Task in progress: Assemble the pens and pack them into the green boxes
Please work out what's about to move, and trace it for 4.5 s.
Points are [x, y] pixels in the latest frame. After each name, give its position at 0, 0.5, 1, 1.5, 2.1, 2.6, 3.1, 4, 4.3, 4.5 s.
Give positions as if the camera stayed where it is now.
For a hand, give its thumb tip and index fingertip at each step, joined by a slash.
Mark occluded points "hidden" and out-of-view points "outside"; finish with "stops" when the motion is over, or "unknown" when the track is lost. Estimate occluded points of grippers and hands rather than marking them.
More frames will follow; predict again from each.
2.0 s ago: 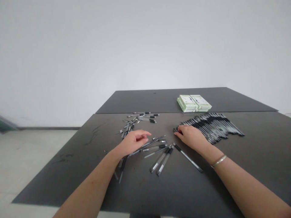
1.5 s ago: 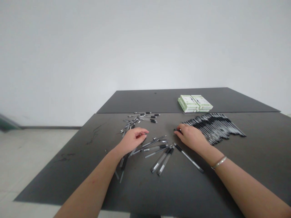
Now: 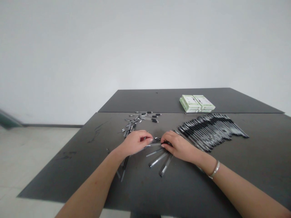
clear pen barrel with black grip: [155, 139] [153, 134] [150, 131] [150, 131] [149, 128] [152, 130] [153, 130] [155, 131] [152, 130] [151, 130]
thin ink refill: [154, 144] [154, 144] [153, 142] [154, 142] [159, 137] [163, 132] [164, 133] [167, 134] [171, 131] [183, 123]
left hand: [152, 140]/[153, 141] [149, 135]/[152, 138] [148, 133]/[150, 135] [148, 132]/[150, 135] [147, 130]/[148, 133] [149, 134]/[151, 133] [151, 134]/[153, 134] [153, 136]/[154, 136] [151, 133]/[152, 134] [149, 132]/[151, 133]
right hand: [163, 145]/[162, 145] [167, 135]/[164, 132] [161, 141]/[159, 141] [161, 141]/[161, 143] [167, 138]/[168, 139] [170, 131]/[171, 131] [170, 132]/[172, 132] [165, 136]/[163, 132] [172, 128]/[168, 129] [185, 120]/[182, 122]

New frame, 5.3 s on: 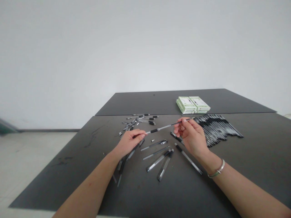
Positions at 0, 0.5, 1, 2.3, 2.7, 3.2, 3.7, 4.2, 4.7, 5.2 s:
clear pen barrel with black grip: [148, 133] [149, 134] [150, 134] [147, 130] [147, 130] [147, 132] [149, 135] [151, 137] stops
thin ink refill: [178, 123] [173, 126] [161, 130] hidden hidden hidden hidden hidden hidden hidden
small silver pen tip: [153, 140] [153, 140] [153, 140] [153, 140] [150, 141] [163, 133] [170, 131] [169, 133] [169, 134] [167, 136]
left hand: [145, 135]/[148, 136] [146, 136]/[148, 137] [147, 137]/[150, 138] [145, 133]/[147, 135] [145, 133]/[147, 135] [145, 134]/[147, 136] [147, 137]/[149, 140] [147, 139]/[149, 140] stops
right hand: [182, 120]/[180, 122] [175, 124]/[171, 125] [163, 133]/[159, 133] [155, 140]/[151, 140] [152, 141]/[150, 141] [162, 133]/[163, 133] [169, 133]/[169, 130] [168, 135]/[167, 133] [169, 135]/[167, 133] [166, 138]/[165, 136]

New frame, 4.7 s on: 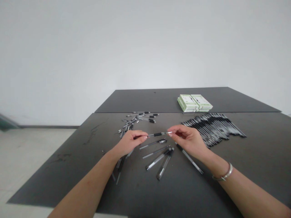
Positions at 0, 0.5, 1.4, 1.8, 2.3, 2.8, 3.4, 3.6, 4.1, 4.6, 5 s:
small silver pen tip: [170, 133] [167, 135] [167, 135] [167, 135] [167, 135] [167, 137] [167, 138] [167, 137] [166, 138] [167, 133] [165, 130]
right hand: [169, 134]/[168, 132] [167, 136]/[165, 134] [166, 136]/[165, 135] [166, 136]/[165, 135] [168, 136]/[165, 135] [167, 135]/[168, 143] [167, 136]/[168, 143] [167, 137]/[167, 141] [166, 139]/[164, 142] [166, 136]/[163, 137] [164, 142]/[161, 142]

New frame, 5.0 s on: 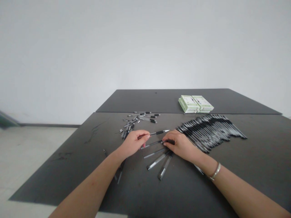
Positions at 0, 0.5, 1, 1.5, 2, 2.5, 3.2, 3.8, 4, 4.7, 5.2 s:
clear pen barrel with black grip: [153, 134] [153, 135] [152, 134] [153, 136] [154, 137] [154, 137] [154, 137] [150, 134] [148, 131] [138, 121] [131, 117]
small silver pen tip: [167, 131] [166, 132] [166, 132] [167, 134] [167, 136] [168, 136] [168, 136] [165, 132] [161, 129] [149, 113] [141, 107]
clear pen cap with black clip: [164, 142] [169, 136] [174, 132] [172, 134] [170, 135] [170, 136] [170, 136] [173, 131] [169, 135] [166, 144] [165, 144]
left hand: [150, 136]/[151, 138] [151, 137]/[152, 139] [149, 136]/[151, 138] [150, 138]/[151, 140] [150, 138]/[152, 141] [150, 138]/[152, 142] [151, 138]/[152, 144] [147, 136]/[148, 140] [145, 134]/[147, 138] [136, 123]/[139, 127] [130, 120]/[133, 123]
right hand: [165, 143]/[163, 142] [168, 137]/[166, 137] [172, 133]/[171, 132] [170, 136]/[168, 134] [170, 136]/[166, 134] [170, 136]/[166, 134] [169, 137]/[166, 136] [171, 132]/[169, 131] [169, 135]/[167, 135] [167, 145]/[162, 143] [177, 150]/[171, 151]

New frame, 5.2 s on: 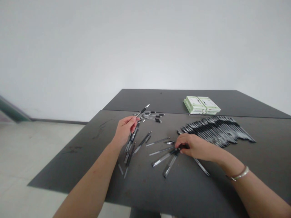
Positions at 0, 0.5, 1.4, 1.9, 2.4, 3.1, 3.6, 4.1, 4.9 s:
clear pen barrel with black grip: [139, 114] [139, 114] [134, 112] [132, 110] [131, 110] [132, 110] [130, 109] [127, 109] [136, 113]
small silver pen tip: [148, 106] [148, 105] [143, 102] [141, 100] [140, 100] [141, 100] [139, 99] [135, 97] [145, 102]
clear pen cap with black clip: hidden hidden hidden hidden hidden hidden hidden [139, 131] [151, 128]
capped black gel pen: [172, 162] [166, 157] [163, 153] stops
capped black gel pen: [164, 157] [162, 156] [159, 152] stops
capped black gel pen: [197, 161] [190, 163] [185, 161] stops
left hand: [138, 117]/[140, 120] [138, 117]/[140, 120] [133, 115]/[136, 117] [130, 113]/[133, 116] [130, 113]/[133, 115] [130, 113]/[134, 115] [129, 112]/[132, 114] [127, 111]/[130, 113] [134, 115]/[137, 117]
right hand: [182, 149]/[177, 150] [179, 150]/[176, 150] [158, 132]/[154, 133] [142, 121]/[136, 121] [143, 123]/[138, 125] [144, 125]/[138, 125] [134, 129]/[129, 131] [142, 129]/[138, 131] [152, 131]/[146, 128]

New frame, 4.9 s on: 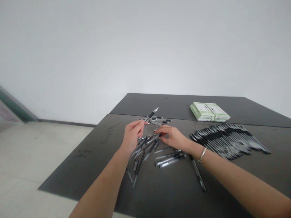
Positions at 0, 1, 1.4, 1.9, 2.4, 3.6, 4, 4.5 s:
clear pen barrel with black grip: [147, 119] [164, 137] [164, 138] [165, 138] [165, 139] [168, 142] stops
small silver pen tip: [156, 110] [178, 135] [178, 136] [179, 137] [179, 137] hidden hidden hidden
clear pen cap with black clip: [161, 135] [188, 141] [189, 137] [190, 137] [188, 138] [185, 143] [185, 143] [185, 139]
left hand: [146, 122]/[148, 124] [161, 138]/[163, 141] [161, 138]/[163, 141] [161, 139]/[163, 142] [162, 139]/[163, 143] [166, 142]/[166, 147] [167, 143]/[167, 147] [164, 140]/[165, 146]
right hand: [161, 137]/[155, 135] [188, 139]/[184, 137] [191, 138]/[190, 135] [192, 137]/[191, 134] [191, 137]/[189, 135] [182, 143]/[181, 142] [182, 143]/[181, 142] [183, 142]/[181, 138]

